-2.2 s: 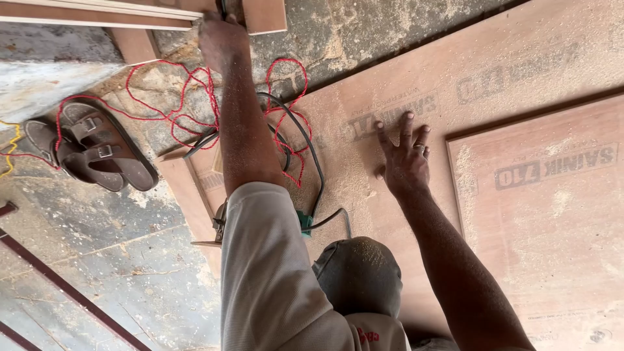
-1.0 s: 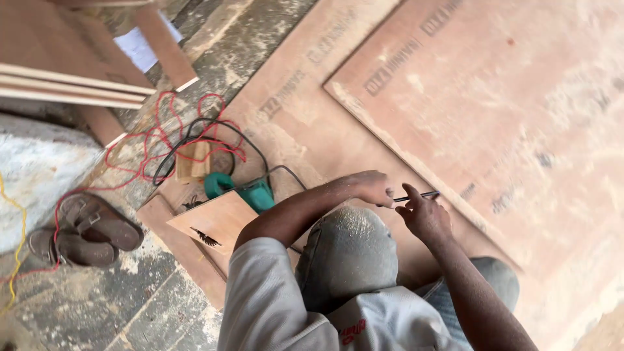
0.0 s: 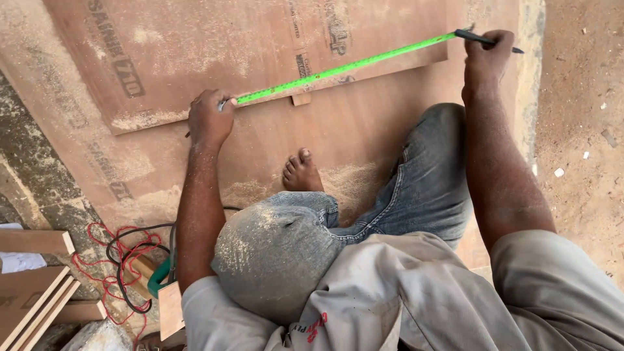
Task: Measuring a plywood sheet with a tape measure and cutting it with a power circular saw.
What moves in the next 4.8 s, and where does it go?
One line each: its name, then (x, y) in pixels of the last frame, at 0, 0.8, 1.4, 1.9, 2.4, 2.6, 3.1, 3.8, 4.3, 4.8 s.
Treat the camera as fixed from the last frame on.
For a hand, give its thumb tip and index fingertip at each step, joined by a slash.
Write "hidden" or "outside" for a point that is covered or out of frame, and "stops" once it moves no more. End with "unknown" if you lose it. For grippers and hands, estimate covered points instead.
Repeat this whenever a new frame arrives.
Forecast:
tape measure with green blade: (222, 104) (184, 105) (237, 76) (226, 78) (223, 78) (210, 65) (222, 37) (210, 69) (203, 85) (203, 85)
black pen with blue end: (486, 41) (317, 81) (468, 119) (453, 80) (445, 90) (504, 121) (479, 131) (468, 127) (316, 76) (290, 77)
left hand: (234, 102)/(232, 102) (191, 94)/(190, 94) (245, 78)/(242, 74) (233, 78)/(229, 75) (230, 78)/(225, 73) (221, 63)/(214, 61) (236, 40)/(230, 39) (215, 65)/(210, 59) (211, 84)/(202, 81) (209, 84)/(200, 80)
right hand: (459, 47)/(475, 38) (314, 79)/(310, 56) (453, 113)/(471, 109) (438, 80)/(450, 72) (443, 93)/(443, 91) (487, 119)/(503, 112) (464, 123)/(474, 121) (462, 121)/(464, 128) (294, 68)/(295, 66) (273, 73)/(271, 72)

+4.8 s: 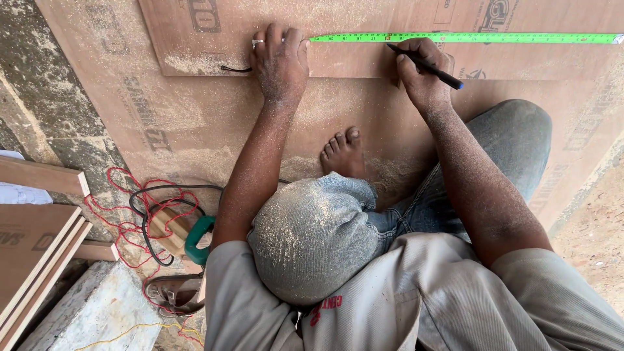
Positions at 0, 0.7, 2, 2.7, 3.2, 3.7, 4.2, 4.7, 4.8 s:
tape measure with green blade: (297, 42) (298, 43) (303, 41) (269, 44) outside outside outside hidden hidden
black pen with blue end: (425, 65) (424, 64) (408, 109) (325, 87) outside outside outside outside outside
left hand: (306, 41)/(296, 34) (308, 42)/(297, 38) (311, 44)/(299, 34) (288, 40)/(283, 38) outside outside outside unknown
right hand: (404, 55)/(401, 52) (402, 54)/(398, 49) (380, 98)/(382, 87) (315, 99)/(312, 58) outside outside outside outside outside

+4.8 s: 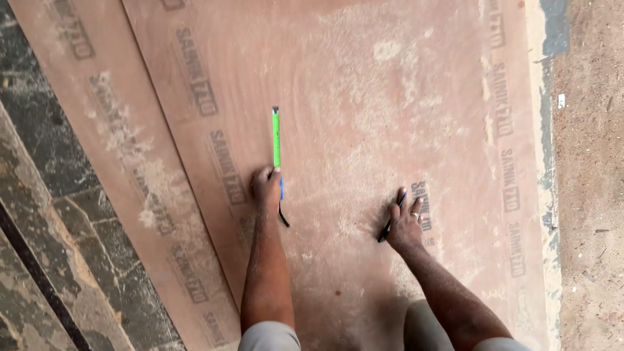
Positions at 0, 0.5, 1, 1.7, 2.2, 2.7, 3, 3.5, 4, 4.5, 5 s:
tape measure with green blade: (278, 182) (289, 181) (315, 181) (206, 41) outside outside outside outside outside outside outside
black pen with blue end: (392, 217) (401, 220) (366, 188) (366, 68) (357, 70) (358, 70) (384, 13) outside outside outside (338, 42)
left hand: (279, 169)/(279, 174) (287, 173)/(285, 179) (318, 176)/(314, 180) (212, 56)/(205, 57) outside outside outside outside outside outside outside
right hand: (388, 230)/(393, 204) (403, 227)/(401, 206) (357, 181)/(366, 175) (350, 60)/(367, 55) (345, 60)/(359, 60) (345, 61)/(360, 60) outside/(372, 1) outside outside outside (328, 40)/(331, 27)

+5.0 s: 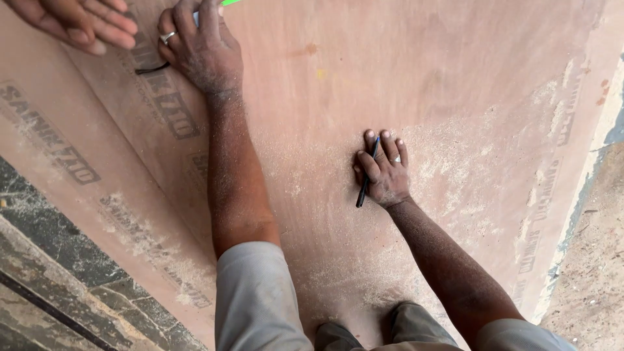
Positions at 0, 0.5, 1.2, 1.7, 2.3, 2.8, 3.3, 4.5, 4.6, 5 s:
tape measure with green blade: (198, 18) hidden hidden hidden hidden outside outside stops
black pen with blue end: (369, 172) (368, 166) (369, 177) outside hidden hidden hidden hidden hidden hidden
large Sainik 710 plywood sheet: (336, 146) (336, 146) (336, 146) (336, 146) (336, 146) (336, 146) (336, 146) (413, 277) (416, 275) (403, 264)
left hand: (219, 8)/outside (229, 45)/(217, 38) (320, 307)/(276, 303) (320, 338)/(296, 330) outside outside outside outside outside outside
right hand: (357, 164)/(362, 152) (358, 160)/(362, 148) (366, 164)/(364, 150) outside/(431, 342) outside outside outside outside outside outside

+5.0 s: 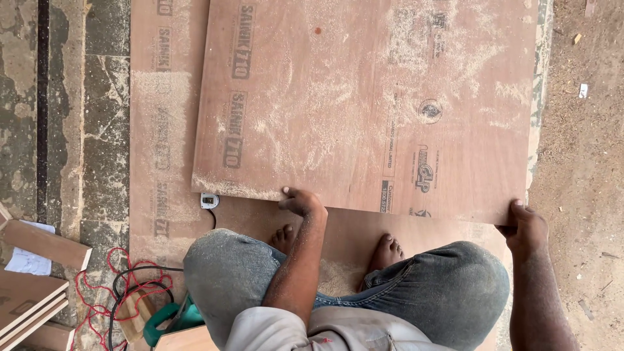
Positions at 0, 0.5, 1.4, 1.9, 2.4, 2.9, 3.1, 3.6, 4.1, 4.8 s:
large Sainik 710 plywood sheet: (366, 105) (358, 152) (361, 121) (363, 93) stops
green circular saw with plywood base: (177, 325) (177, 325) (177, 325) (177, 325) (177, 325) (177, 325) (177, 325) (177, 325) (177, 325) (175, 340)
wooden extension socket box with red wire: (136, 318) (136, 318) (136, 318) (136, 318) (136, 318) (136, 318) (136, 318) (136, 318) (140, 295) (127, 313)
left hand: (285, 191)/(286, 198) (289, 179)/(291, 186) (284, 177)/(267, 191) (169, 279)/(167, 279) outside outside (235, 316)/(230, 314) (141, 324)/(120, 337) (143, 305)/(120, 312) (161, 329)/(157, 324)
right hand: (518, 201)/(512, 205) (500, 184)/(498, 189) (501, 129)/(506, 124) (375, 158)/(376, 149) (358, 184)/(359, 169) (348, 202)/(351, 175) (371, 199)/(378, 174) (407, 172)/(430, 155) (427, 180)/(451, 169) (376, 188)/(396, 176)

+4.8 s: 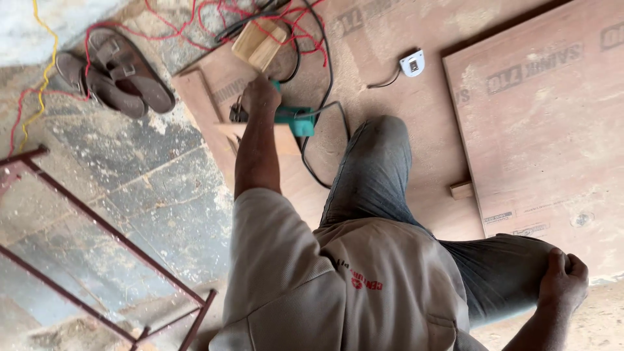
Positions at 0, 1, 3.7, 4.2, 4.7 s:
green circular saw with plywood base: (278, 119) outside (559, 134) stops
wooden extension socket box with red wire: (259, 43) hidden (278, 76) (379, 50) outside
left hand: (269, 93)/(265, 82) (589, 98)/(611, 107) (257, 57)/(265, 79) (349, 60)/(385, 64) outside
right hand: (555, 250)/(567, 258) (517, 331)/(538, 344) unknown

